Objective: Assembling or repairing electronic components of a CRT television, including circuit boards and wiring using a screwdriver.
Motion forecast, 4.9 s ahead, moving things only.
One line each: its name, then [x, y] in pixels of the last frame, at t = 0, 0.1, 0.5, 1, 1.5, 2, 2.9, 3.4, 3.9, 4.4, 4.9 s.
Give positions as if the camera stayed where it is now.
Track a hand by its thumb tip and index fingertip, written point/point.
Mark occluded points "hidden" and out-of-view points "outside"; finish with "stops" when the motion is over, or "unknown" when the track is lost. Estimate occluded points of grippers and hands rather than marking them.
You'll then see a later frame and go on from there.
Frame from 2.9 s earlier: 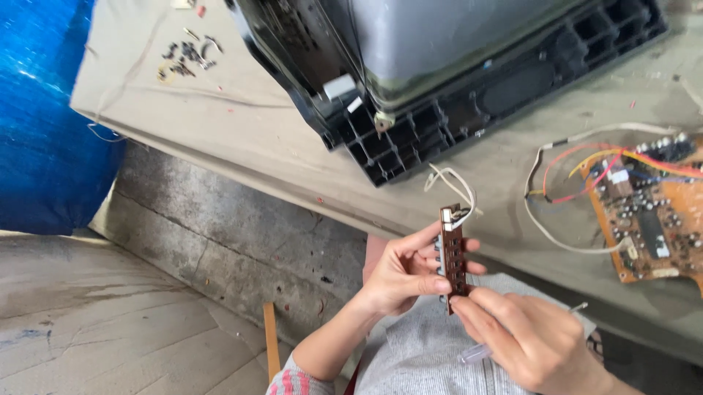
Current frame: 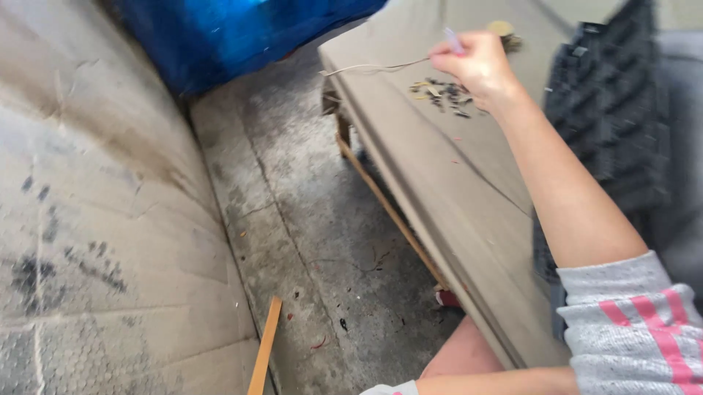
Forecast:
purple and red screwdriver: [455, 45] [485, 35] outside outside outside outside outside outside outside outside outside
right hand: [435, 62]/[434, 60] [449, 61]/[447, 56] outside outside outside outside outside outside outside outside outside

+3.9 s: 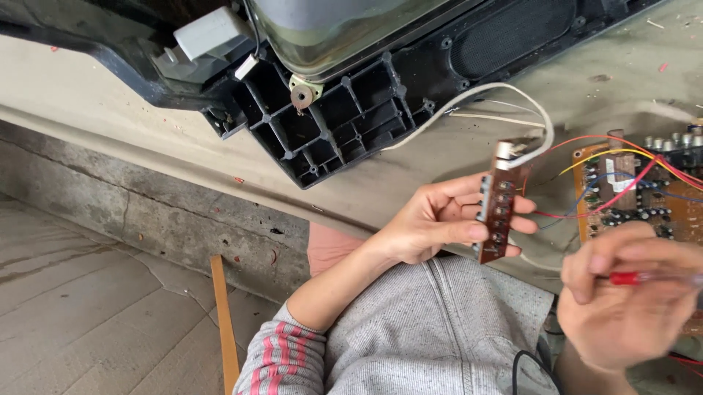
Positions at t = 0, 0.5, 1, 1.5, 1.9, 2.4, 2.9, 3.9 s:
narrow brown circuit board with white wires: [501, 204] [491, 208] [489, 208] [488, 210] [479, 205] [464, 242] [482, 256] [473, 241]
purple and red screwdriver: [632, 279] [675, 290] [659, 289] [654, 299] [664, 334] outside outside outside
gray plastic button strip: [483, 205] [469, 216] [466, 215] [464, 217] hidden hidden hidden [451, 244]
left hand: [484, 235]/[518, 183] [473, 242]/[509, 186] [471, 242]/[506, 189] [469, 243]/[506, 189] [463, 241]/[497, 174] [444, 286]/[490, 196] [455, 293]/[509, 226] [451, 274]/[501, 216]
right hand: [680, 282]/[622, 257] outside/[676, 300] outside/[645, 296] outside/[637, 306] outside/[591, 334] outside outside outside

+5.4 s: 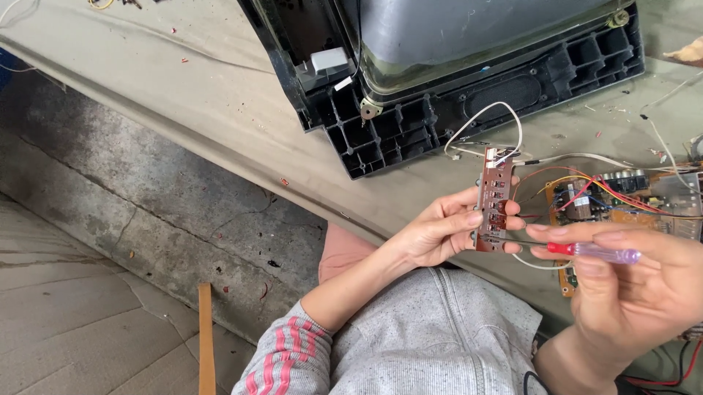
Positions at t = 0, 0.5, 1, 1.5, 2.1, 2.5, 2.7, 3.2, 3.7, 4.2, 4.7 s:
narrow brown circuit board with white wires: [494, 200] [498, 202] [495, 198] [495, 198] [487, 190] [490, 195] [487, 192] [471, 182] [481, 184] [487, 187] [490, 186]
purple and red screwdriver: [565, 249] [565, 253] [568, 243] [576, 253] [561, 243] [549, 245] [560, 238] [537, 220] [552, 250] [566, 249] [579, 259]
gray plastic button strip: [479, 203] [483, 205] [478, 202] [478, 202] [471, 195] [476, 200] [473, 196] [461, 189] [470, 188] [477, 190] [481, 191]
left hand: [480, 218]/[511, 189] [484, 220]/[514, 190] [480, 217]/[510, 183] [483, 215]/[511, 181] [474, 206]/[502, 174] [478, 213]/[504, 183] [476, 208]/[502, 176] [463, 200]/[486, 170] [470, 205]/[494, 183] [479, 208]/[498, 180] [483, 206]/[500, 174]
right hand: [590, 245]/[616, 238] [565, 240]/[587, 252] [598, 252]/[616, 218] [569, 246]/[621, 240] [572, 238]/[602, 233] [532, 250]/[558, 235] [554, 217]/[586, 233] [563, 229]/[574, 192] [554, 264]/[571, 249] [578, 248]/[584, 245] [601, 254]/[596, 253]

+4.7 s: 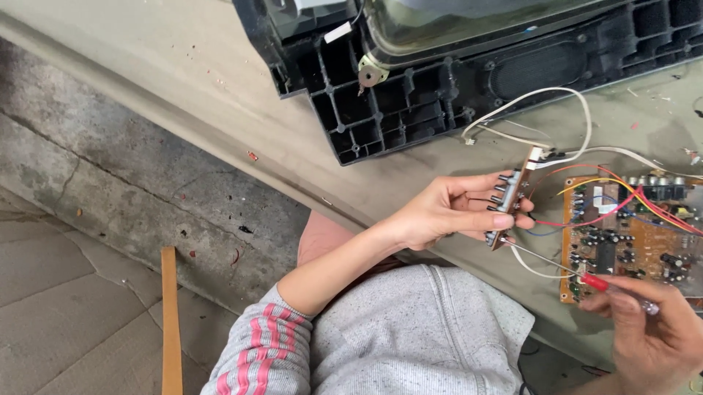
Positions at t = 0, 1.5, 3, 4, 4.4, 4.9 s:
narrow brown circuit board with white wires: [515, 199] [503, 198] [605, 274] [543, 231] [536, 228] [545, 229]
purple and red screwdriver: [595, 283] [622, 303] [553, 307] [539, 277] [577, 300] [595, 311]
gray plastic button strip: [503, 203] [489, 201] [588, 280] [529, 233] [523, 231] [533, 232]
left hand: [505, 226]/[528, 183] [495, 224]/[530, 188] [604, 320]/[606, 279] [536, 258]/[544, 234] [529, 254]/[541, 222] [547, 256]/[553, 214]
right hand: [624, 283]/[615, 277] [642, 319]/[635, 303] [535, 303]/[547, 295] [520, 275]/[530, 270] [529, 286]/[535, 276] [540, 283]/[552, 276]

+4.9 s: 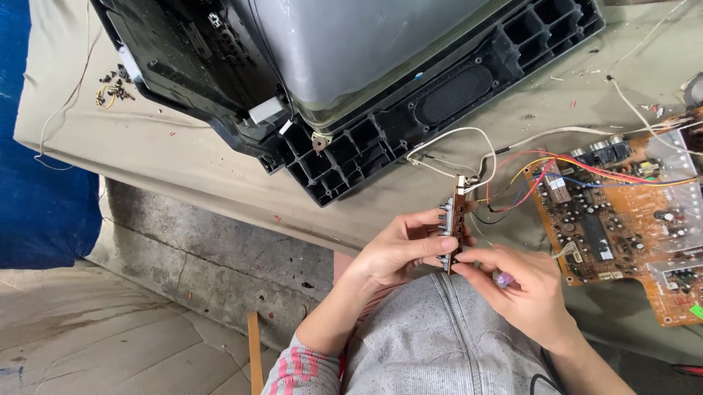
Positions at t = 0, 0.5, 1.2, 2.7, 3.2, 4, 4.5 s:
narrow brown circuit board with white wires: [457, 224] [456, 223] [456, 224] [465, 230] [451, 213] stops
purple and red screwdriver: [504, 280] [508, 283] [507, 285] [506, 290] [493, 268] [494, 281] [498, 274]
left hand: [453, 244]/[469, 210] [455, 249]/[472, 212] [456, 246]/[475, 211] [461, 249]/[483, 233] [454, 237]/[456, 210] [457, 239]/[468, 220] [460, 236]/[463, 216]

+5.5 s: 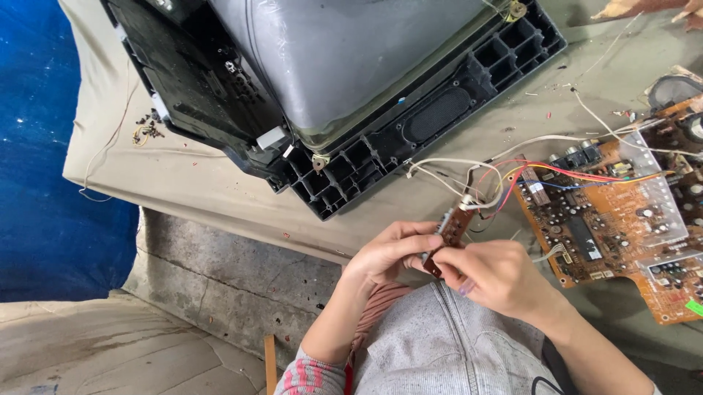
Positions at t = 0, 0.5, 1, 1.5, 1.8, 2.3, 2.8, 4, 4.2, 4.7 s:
narrow brown circuit board with white wires: [450, 234] [450, 216] [450, 181] [435, 183] stops
purple and red screwdriver: [467, 285] [464, 284] [443, 268] [381, 239] [326, 238] [297, 253] [290, 254] [300, 250] [307, 248] [307, 247]
gray plastic button strip: [438, 234] [439, 224] [426, 198] [404, 193] [391, 190] stops
pile of screws and small parts: [146, 128] [146, 128] [146, 128] [146, 128] [146, 128] [146, 128] [163, 119] hidden hidden hidden
left hand: [439, 239]/[453, 228] [439, 247]/[442, 229] [419, 238]/[411, 192] [337, 255]/[317, 236] [271, 244]/[267, 243] [150, 159]/[149, 156] [178, 105]/[145, 100] [154, 88]/[147, 96] [160, 93]/[153, 99] [160, 107]/[143, 109]
right hand: [444, 261]/[435, 257] [453, 259]/[461, 272] [418, 255]/[422, 252] [361, 232]/[359, 231] [303, 239]/[301, 231] [279, 235]/[285, 231] [271, 232]/[282, 231] [281, 233]/[293, 228] [287, 232]/[299, 228] [289, 231]/[299, 229]

